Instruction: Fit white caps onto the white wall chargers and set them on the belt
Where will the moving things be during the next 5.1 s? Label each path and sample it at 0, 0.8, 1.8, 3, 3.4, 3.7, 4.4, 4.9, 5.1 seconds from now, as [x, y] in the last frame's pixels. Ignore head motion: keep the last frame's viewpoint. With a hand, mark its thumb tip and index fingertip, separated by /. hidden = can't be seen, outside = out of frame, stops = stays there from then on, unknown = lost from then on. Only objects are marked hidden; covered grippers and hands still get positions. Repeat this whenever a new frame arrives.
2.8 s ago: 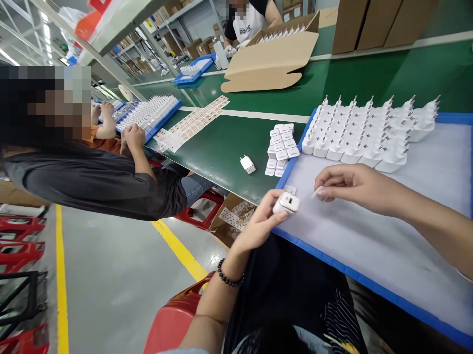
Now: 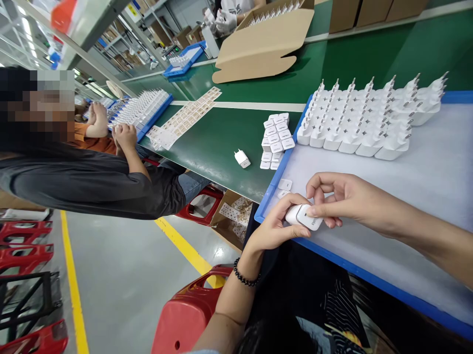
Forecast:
white wall charger: [300, 216] [297, 214] [306, 226] [301, 224] [302, 223] [316, 215] [326, 218] [453, 116] [421, 119]
white charger cap: [310, 216] [303, 214] [307, 228] [301, 226] [302, 225] [316, 220] hidden hidden hidden
left hand: [314, 239]/[308, 210] [301, 226]/[305, 210] [297, 195]/[317, 226] [294, 188]/[313, 225] [296, 190]/[305, 223] [312, 188]/[316, 208] [314, 190]/[318, 199] [322, 197]/[324, 203] [324, 198]/[324, 205]
right hand: [299, 218]/[309, 201] [295, 213]/[305, 200] [296, 223]/[315, 226] [289, 224]/[302, 219] [301, 240]/[305, 220] [305, 221]/[314, 217] [329, 219]/[320, 213] [423, 127]/[458, 138] [401, 134]/[415, 140]

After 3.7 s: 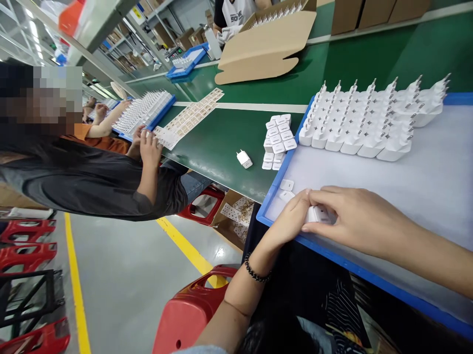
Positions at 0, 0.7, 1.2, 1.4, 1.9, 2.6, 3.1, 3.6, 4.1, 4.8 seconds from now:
white wall charger: [317, 214] [328, 218] [459, 116] [426, 119] [422, 116] hidden hidden hidden hidden [425, 123]
left hand: [314, 188]/[318, 208] [316, 190]/[319, 199] [324, 197]/[325, 203] [325, 198]/[326, 205] [326, 200]/[326, 206] [326, 200]/[327, 208] [326, 200]/[327, 208] [328, 201]/[327, 211] stops
right hand: [307, 221]/[316, 217] [330, 218]/[321, 213] [425, 128]/[460, 139] [403, 135]/[417, 141] [407, 136]/[427, 145] [411, 113]/[400, 113] [415, 114]/[417, 119] [431, 99]/[419, 116] [435, 95]/[421, 117] [409, 155]/[413, 140]

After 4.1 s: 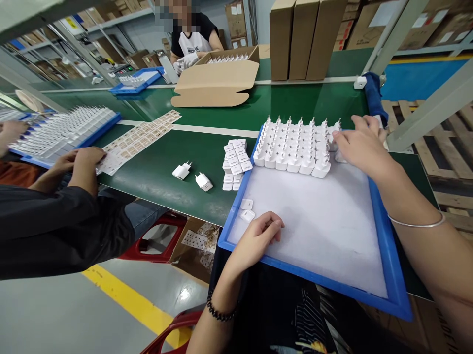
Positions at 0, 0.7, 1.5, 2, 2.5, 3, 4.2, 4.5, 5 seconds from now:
white wall charger: [203, 182] [203, 182] [203, 182] [203, 182] [203, 182] [203, 179] [248, 232] stops
white charger cap: [247, 204] [247, 204] [247, 204] [247, 204] [247, 204] [248, 209] [249, 230] stops
left hand: [282, 219]/[282, 231] [282, 220]/[283, 229] [284, 222]/[284, 231] [266, 222]/[269, 225] [191, 204]/[202, 190] [206, 183]/[204, 175] [255, 245]/[258, 218] [257, 245]/[260, 218] [261, 249]/[258, 219]
right hand: [337, 134]/[334, 147] [333, 174]/[333, 163] [330, 174]/[339, 177] [313, 180]/[338, 191] [266, 207]/[251, 211] [250, 208]/[243, 210] [253, 233]/[249, 222] [255, 233]/[249, 223] [253, 232]/[250, 226]

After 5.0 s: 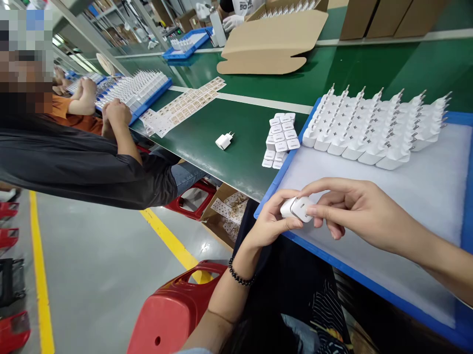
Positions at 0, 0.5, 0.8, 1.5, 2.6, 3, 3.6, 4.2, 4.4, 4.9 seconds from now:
white wall charger: [292, 208] [293, 210] [294, 210] [296, 215] [297, 219] [300, 223] [302, 216] [304, 219] [307, 227] [310, 230]
white charger cap: [302, 208] [304, 210] [304, 210] [307, 216] [298, 218] [301, 223] [301, 216] [303, 220] [305, 228] [310, 231]
left hand: [306, 228]/[302, 198] [307, 229]/[303, 201] [309, 230]/[305, 204] [309, 235]/[308, 208] [291, 200]/[302, 213] [298, 185]/[297, 221] [301, 185]/[296, 213] [304, 188]/[301, 217] [318, 193]/[304, 221] [312, 203]/[305, 224]
right hand: [301, 208]/[296, 202] [303, 210]/[295, 203] [303, 211]/[295, 195] [304, 217]/[295, 200] [296, 217]/[284, 210] [295, 226]/[300, 226] [299, 227]/[306, 221] [306, 225]/[310, 223] [308, 229]/[310, 221] [303, 235]/[312, 220]

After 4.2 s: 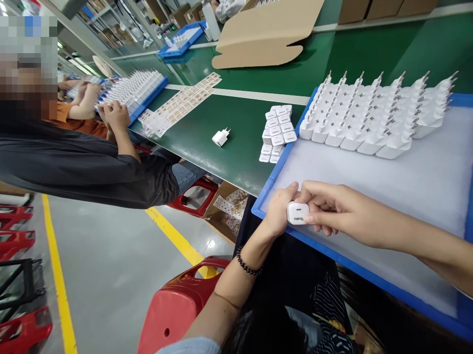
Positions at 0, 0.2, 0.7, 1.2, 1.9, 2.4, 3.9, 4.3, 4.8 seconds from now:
white wall charger: [298, 212] [300, 220] [305, 223] [296, 210] [333, 198] [425, 137] stops
white wall charger: [220, 138] [220, 138] [220, 138] [220, 138] [220, 138] [220, 138] [264, 173] [274, 188] [300, 188]
white charger cap: [298, 213] [300, 221] [305, 224] [296, 210] hidden hidden hidden hidden hidden
white charger cap: hidden hidden [286, 193] hidden hidden hidden hidden hidden [315, 187]
left hand: [300, 182]/[298, 211] [313, 186]/[300, 215] [308, 196]/[303, 218] [296, 179]/[296, 205] [302, 176]/[309, 189] [314, 186]/[315, 192] [266, 176]/[253, 159] [279, 187]/[279, 177] [310, 195]/[305, 179]
right hand: [301, 218]/[305, 216] [303, 222]/[305, 215] [299, 228]/[308, 213] [301, 214]/[295, 212] [335, 202]/[338, 203] [420, 129]/[429, 155] [279, 208]/[274, 191] [303, 199]/[299, 205] [316, 187]/[320, 197]

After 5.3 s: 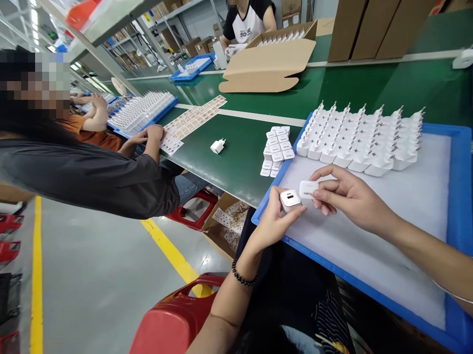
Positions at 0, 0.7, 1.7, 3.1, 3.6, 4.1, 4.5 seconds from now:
white wall charger: [290, 201] [293, 208] stops
white charger cap: [308, 190] [307, 206] [309, 197] [302, 210] stops
left hand: [308, 207]/[292, 201] [313, 218]/[308, 205] [315, 225]/[307, 209] [312, 231]/[309, 206] [312, 228]/[307, 205] stops
right hand: [307, 192]/[310, 184] [305, 207]/[304, 200] [306, 198]/[307, 189] [301, 211]/[300, 205] [303, 211]/[301, 206] [302, 212]/[302, 208] [301, 215]/[304, 201]

